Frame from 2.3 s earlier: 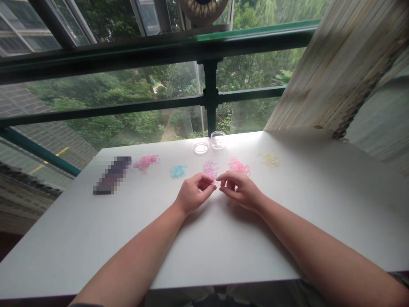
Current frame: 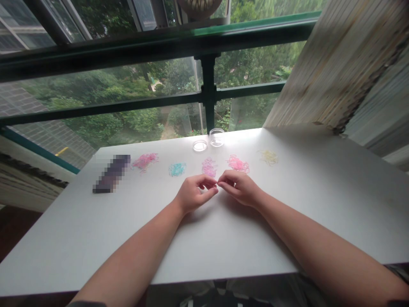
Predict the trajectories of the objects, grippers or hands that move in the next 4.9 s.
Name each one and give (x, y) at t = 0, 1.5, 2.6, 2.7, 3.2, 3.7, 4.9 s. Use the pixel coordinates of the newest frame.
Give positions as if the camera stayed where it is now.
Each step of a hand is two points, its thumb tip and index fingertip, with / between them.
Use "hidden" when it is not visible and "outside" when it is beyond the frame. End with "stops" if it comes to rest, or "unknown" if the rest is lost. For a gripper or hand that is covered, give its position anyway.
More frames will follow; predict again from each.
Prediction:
small purple rubber band: (217, 183) (200, 177) stops
left hand: (216, 190)/(217, 185) (198, 179)/(200, 176) (202, 182)/(205, 179) (202, 182)/(204, 179) (201, 183)/(204, 182) (198, 183)/(202, 181) (200, 180)/(202, 178)

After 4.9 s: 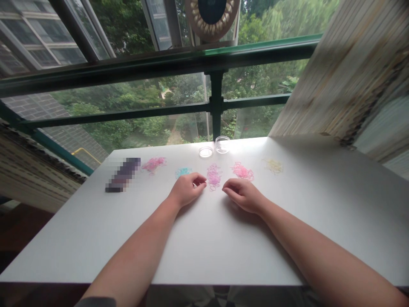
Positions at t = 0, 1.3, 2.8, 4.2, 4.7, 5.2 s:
small purple rubber band: hidden (149, 176) (219, 188) (220, 194) (210, 185) (212, 185)
left hand: (205, 185)/(207, 183) (150, 179)/(150, 180) (218, 190)/(217, 188) (219, 196)/(219, 194) (207, 187)/(210, 186) (209, 187)/(212, 186)

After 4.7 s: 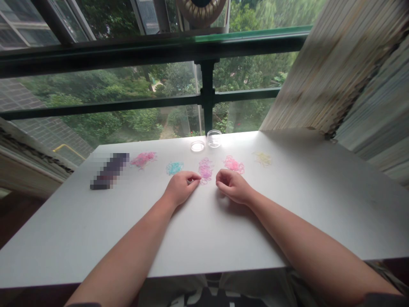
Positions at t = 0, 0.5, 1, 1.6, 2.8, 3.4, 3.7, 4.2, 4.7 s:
left hand: (198, 181)/(201, 180) (200, 181)/(203, 180) (205, 183)/(208, 182) (206, 183)/(207, 184) (200, 180)/(204, 177) (196, 180)/(203, 176) (194, 182)/(203, 174) (196, 181)/(197, 176) (170, 173)/(171, 171)
right hand: (219, 186)/(220, 186) (219, 186)/(219, 187) (214, 185)/(211, 183) (217, 186)/(218, 187) stops

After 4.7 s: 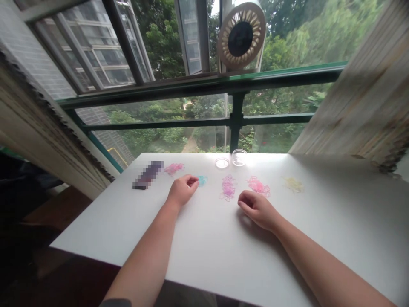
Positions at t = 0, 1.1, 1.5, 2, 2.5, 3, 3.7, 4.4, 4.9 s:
small yellow rubber band: hidden (173, 175) (197, 179) (234, 196) (234, 199) stops
left hand: (196, 183)/(196, 181) (173, 177)/(173, 177) (196, 180)/(196, 180) (232, 198)/(232, 198) (231, 201)/(231, 200) stops
right hand: (240, 204)/(242, 207) (240, 205)/(241, 208) (240, 205)/(240, 207) (237, 202)/(236, 197) (237, 203)/(237, 205) stops

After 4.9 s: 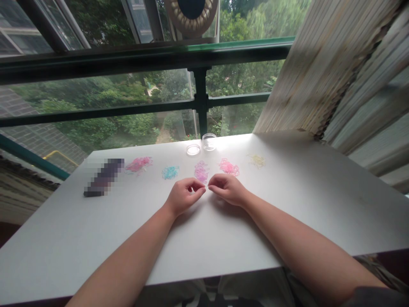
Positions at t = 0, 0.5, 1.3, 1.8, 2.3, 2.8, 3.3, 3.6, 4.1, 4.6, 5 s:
small yellow rubber band: (208, 186) (252, 156) (259, 158) hidden hidden hidden hidden hidden hidden hidden hidden
small yellow rubber band: hidden hidden hidden hidden hidden hidden hidden hidden (187, 177) (203, 185) (204, 187)
left hand: (204, 189)/(204, 189) (201, 187)/(201, 188) (200, 187)/(198, 186) (198, 187)/(197, 185) (202, 188)/(203, 189) (162, 176)/(156, 170) (158, 175)/(149, 170) (155, 172)/(149, 166) (185, 178)/(185, 177) (199, 187)/(199, 186) (201, 189)/(200, 187)
right hand: (211, 188)/(210, 189) (254, 159)/(251, 160) (263, 160)/(259, 159) (271, 156)/(264, 151) (226, 182)/(232, 186) (216, 191)/(229, 191) (215, 191)/(227, 193) (216, 192)/(228, 193) (214, 193)/(220, 195) (206, 189)/(207, 186) (207, 190)/(209, 190)

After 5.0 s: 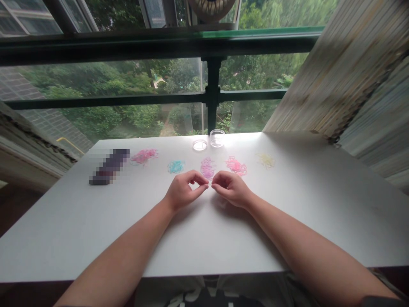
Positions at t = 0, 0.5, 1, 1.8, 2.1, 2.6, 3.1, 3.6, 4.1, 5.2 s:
small yellow rubber band: (210, 183) (210, 186) (211, 185) (211, 185) (211, 186) (211, 186) (210, 188) (211, 188) (212, 186) (269, 159)
right hand: (213, 187)/(215, 187) (213, 188)/(215, 188) (214, 187)/(215, 187) (215, 189)/(214, 186) (215, 189)/(214, 187) (214, 191)/(211, 187) (214, 190)/(214, 191) (215, 190)/(215, 191) (216, 189)/(216, 190) (272, 160)/(269, 160)

